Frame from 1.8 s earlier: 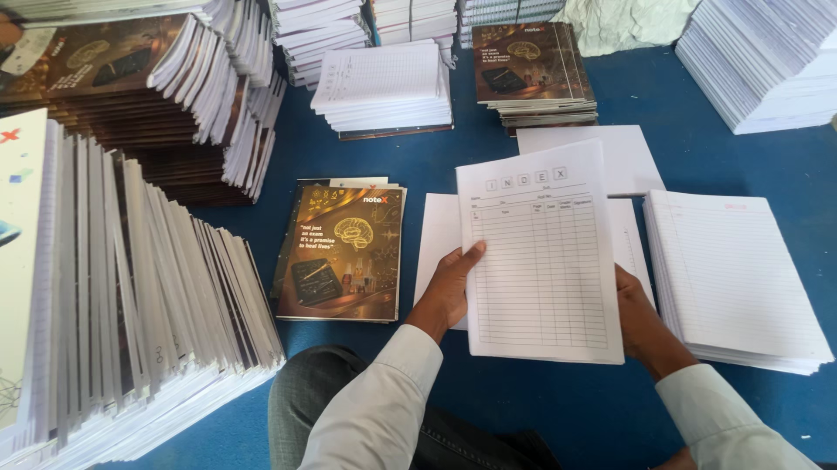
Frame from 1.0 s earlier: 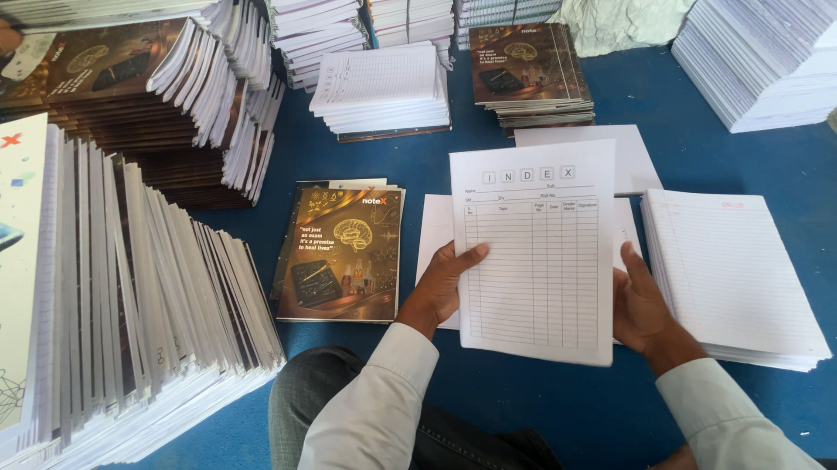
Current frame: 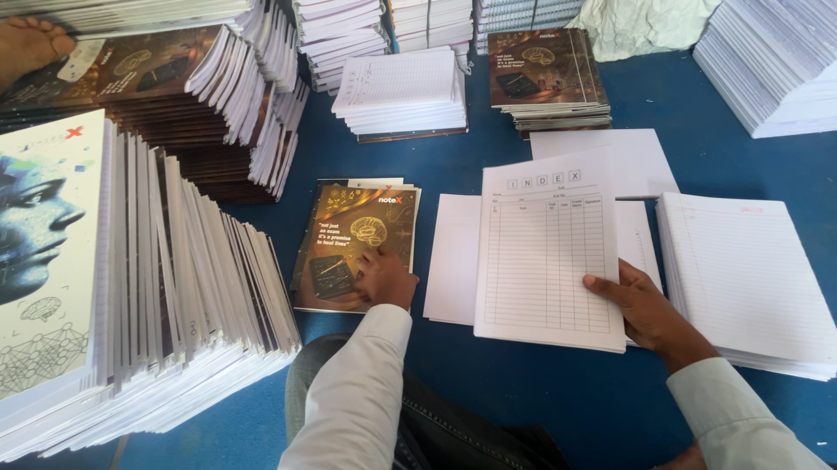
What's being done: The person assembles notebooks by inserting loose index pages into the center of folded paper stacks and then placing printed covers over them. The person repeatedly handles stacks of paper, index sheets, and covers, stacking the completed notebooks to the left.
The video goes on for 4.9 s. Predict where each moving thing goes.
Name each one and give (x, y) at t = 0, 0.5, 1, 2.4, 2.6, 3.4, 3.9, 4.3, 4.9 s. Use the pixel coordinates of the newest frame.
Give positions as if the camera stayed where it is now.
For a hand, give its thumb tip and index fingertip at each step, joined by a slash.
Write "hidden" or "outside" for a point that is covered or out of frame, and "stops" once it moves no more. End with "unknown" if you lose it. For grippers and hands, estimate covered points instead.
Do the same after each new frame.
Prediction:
paper bundle with index page: (548, 252) (546, 258) (547, 258) (600, 237) (609, 209) hidden hidden hidden hidden
brown noteX cover: (356, 245) (370, 241) (457, 233) (509, 239) (517, 239) (525, 243) (525, 244) (524, 247) (498, 228)
left hand: (417, 281)/(381, 252) (411, 246)/(407, 249) (497, 253)/(487, 254) (435, 222)/(444, 213) (439, 222)/(449, 213) (445, 222)/(456, 212) (455, 223)/(464, 215) (458, 226)/(472, 228) (432, 223)/(446, 223)
right hand: (585, 279)/(586, 263) (582, 282)/(582, 265) (576, 284)/(577, 271) (580, 277)/(569, 258) (579, 285)/(567, 263) (579, 294)/(565, 278) (572, 293)/(563, 289) (571, 293)/(562, 282) (593, 257)/(575, 244)

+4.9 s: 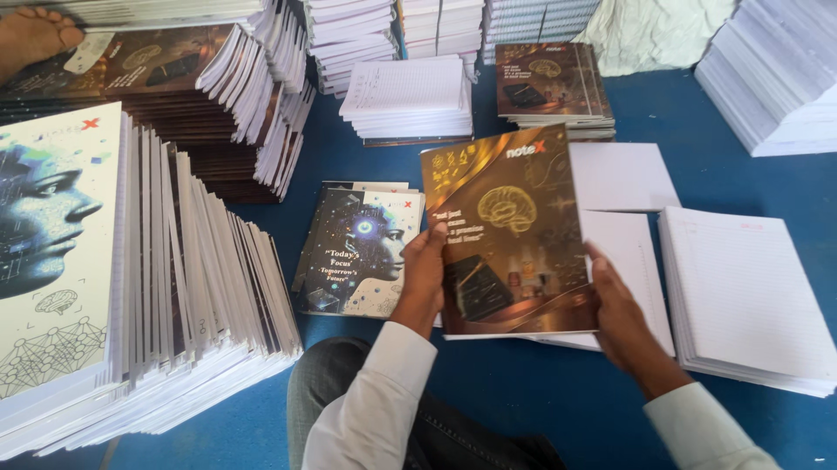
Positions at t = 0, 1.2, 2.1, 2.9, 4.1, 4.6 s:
brown noteX cover: (509, 232) (105, 131) (16, 268) (64, 250) stops
folded index sheet: (625, 255) (625, 255) (625, 255) (625, 255) (524, 272) (529, 269)
left hand: (442, 226)/(455, 227) (400, 236)/(412, 243) (411, 241)/(419, 248) (432, 268)/(431, 270) (432, 256)/(435, 261) (469, 261)/(461, 268)
right hand: (603, 264)/(584, 250) (190, 218)/(198, 175) (71, 334)/(125, 308) (411, 233)/(423, 214) (470, 304)/(490, 319) (466, 310)/(481, 325)

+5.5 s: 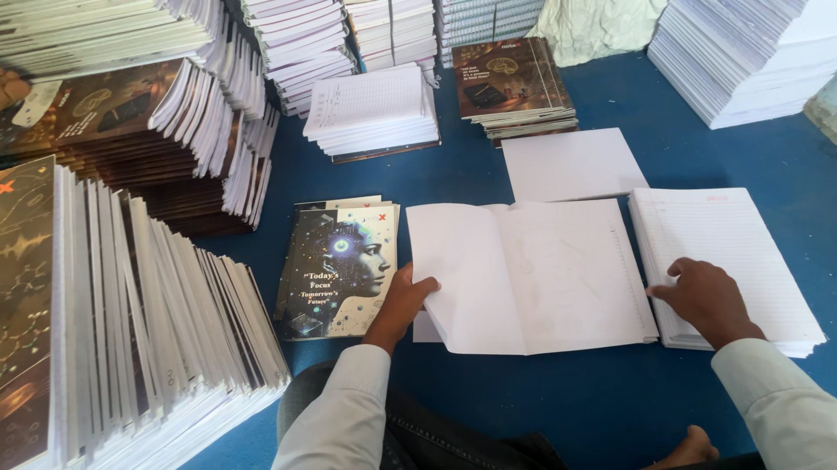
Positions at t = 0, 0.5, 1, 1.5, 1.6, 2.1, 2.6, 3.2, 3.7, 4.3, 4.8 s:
folded index sheet: (517, 278) (516, 279) (512, 282) (511, 286) (510, 281) (508, 282) (508, 283) (543, 269) (529, 272) (531, 264) (530, 264)
folded ruled paper bundle: (719, 258) (719, 259) (696, 269) (699, 284) (698, 278) (704, 241) (611, 234) (588, 247) (595, 258) (589, 252) (588, 252)
left hand: (436, 283)/(435, 267) (437, 282)/(436, 267) (435, 282)/(436, 266) (436, 283)/(434, 264) (437, 283)/(435, 264) (436, 280)/(436, 263) (440, 268)/(443, 255) (500, 274)/(509, 269) (476, 264)/(484, 268) (472, 259)/(484, 258) (473, 259)/(486, 260)
right hand: (652, 290)/(674, 277) (667, 292)/(685, 289) (661, 282)/(699, 280) (681, 297)/(748, 314) (686, 297)/(742, 315) (748, 255)/(762, 249) (652, 247)/(656, 231) (598, 277)/(604, 265) (588, 274)/(583, 259) (582, 278)/(575, 261) (580, 281)/(574, 263)

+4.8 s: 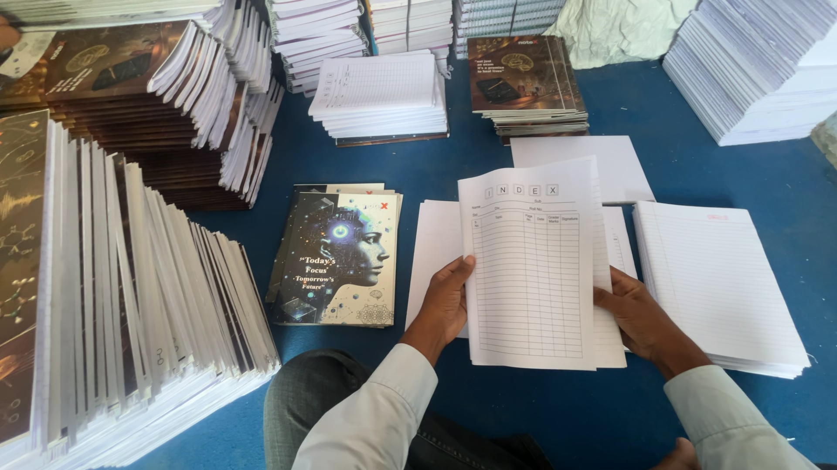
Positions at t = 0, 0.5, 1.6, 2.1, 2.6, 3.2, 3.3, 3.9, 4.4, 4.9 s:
folded index sheet: (534, 268) (536, 267) (531, 258) (542, 256) (543, 256) (539, 260) (538, 261) (540, 261) (584, 242) (525, 139)
folded ruled paper bundle: (603, 261) (539, 267) (531, 258) (542, 256) (543, 256) (539, 260) (538, 261) (540, 261) (584, 242) hidden
Today's Focus face cover: (339, 258) (339, 258) (339, 258) (340, 259) (349, 260) (434, 255) (445, 255) (458, 263) (489, 244) (517, 255)
left hand: (474, 257)/(486, 259) (490, 267)/(494, 267) (484, 259)/(492, 256) (411, 268)/(364, 241) (404, 288)/(397, 282) (469, 268)/(462, 272) (486, 275)/(475, 271) (458, 273)/(420, 252) (442, 239)/(420, 234) (443, 236)/(452, 229)
right hand: (581, 288)/(574, 270) (579, 286)/(565, 272) (579, 281)/(567, 271) (581, 285)/(581, 267) (581, 286)/(579, 269) (572, 289)/(572, 271) (565, 290)/(567, 274) (551, 291)/(551, 272) (576, 274)/(569, 259) (567, 289)/(557, 259)

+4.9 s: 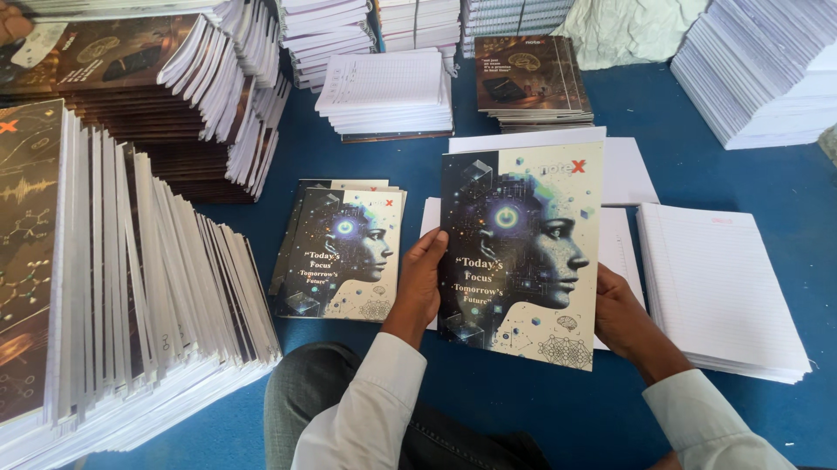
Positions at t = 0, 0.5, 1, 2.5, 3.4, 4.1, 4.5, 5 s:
folded index sheet: (530, 138) (504, 141) hidden hidden hidden hidden hidden hidden
Today's Focus face cover: (519, 253) (519, 249) (519, 249) (497, 237) (293, 103) outside outside outside
left hand: (446, 233)/(455, 228) (441, 231)/(452, 225) (439, 231)/(451, 225) (439, 235)/(448, 234) (359, 245)/(378, 252) (355, 251)/(374, 255) (366, 251)/(380, 259) (396, 267)/(385, 250)
right hand: (568, 289)/(559, 260) (569, 294)/(556, 268) (567, 298)/(553, 275) (575, 273)/(559, 262) (400, 214)/(376, 192) outside outside/(5, 296) (129, 262)/(184, 208)

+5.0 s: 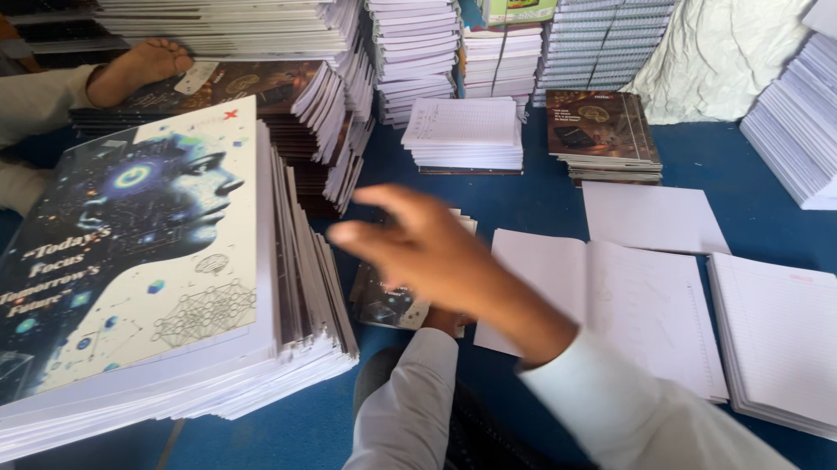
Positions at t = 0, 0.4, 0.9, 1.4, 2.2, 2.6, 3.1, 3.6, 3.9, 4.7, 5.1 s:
folded index sheet: (587, 303) (587, 303) (601, 289) (622, 282) (715, 287) (783, 278) (800, 276) (820, 273) (822, 272) (835, 272) outside
folded ruled paper bundle: (785, 336) (785, 336) (785, 336) (785, 336) (785, 336) outside (833, 332) (798, 340) (793, 342) (818, 304) (711, 271)
left hand: (476, 283)/(465, 267) (479, 301)/(477, 298) (493, 294)/(485, 294) (497, 276)/(495, 289) (514, 290)/(512, 303) (512, 289)/(510, 297) (513, 289)/(512, 297) (511, 287)/(514, 291) (509, 286)/(511, 290) (523, 281)/(525, 285) (529, 275)/(532, 279)
right hand: (346, 238)/(359, 205) (509, 280)/(515, 275) (508, 349)/(519, 331) (524, 326)/(541, 340) (634, 324)/(648, 328) (735, 349)/(765, 343) (737, 357)/(756, 353) (783, 361)/outside (773, 370)/outside outside (737, 312)/(741, 304)

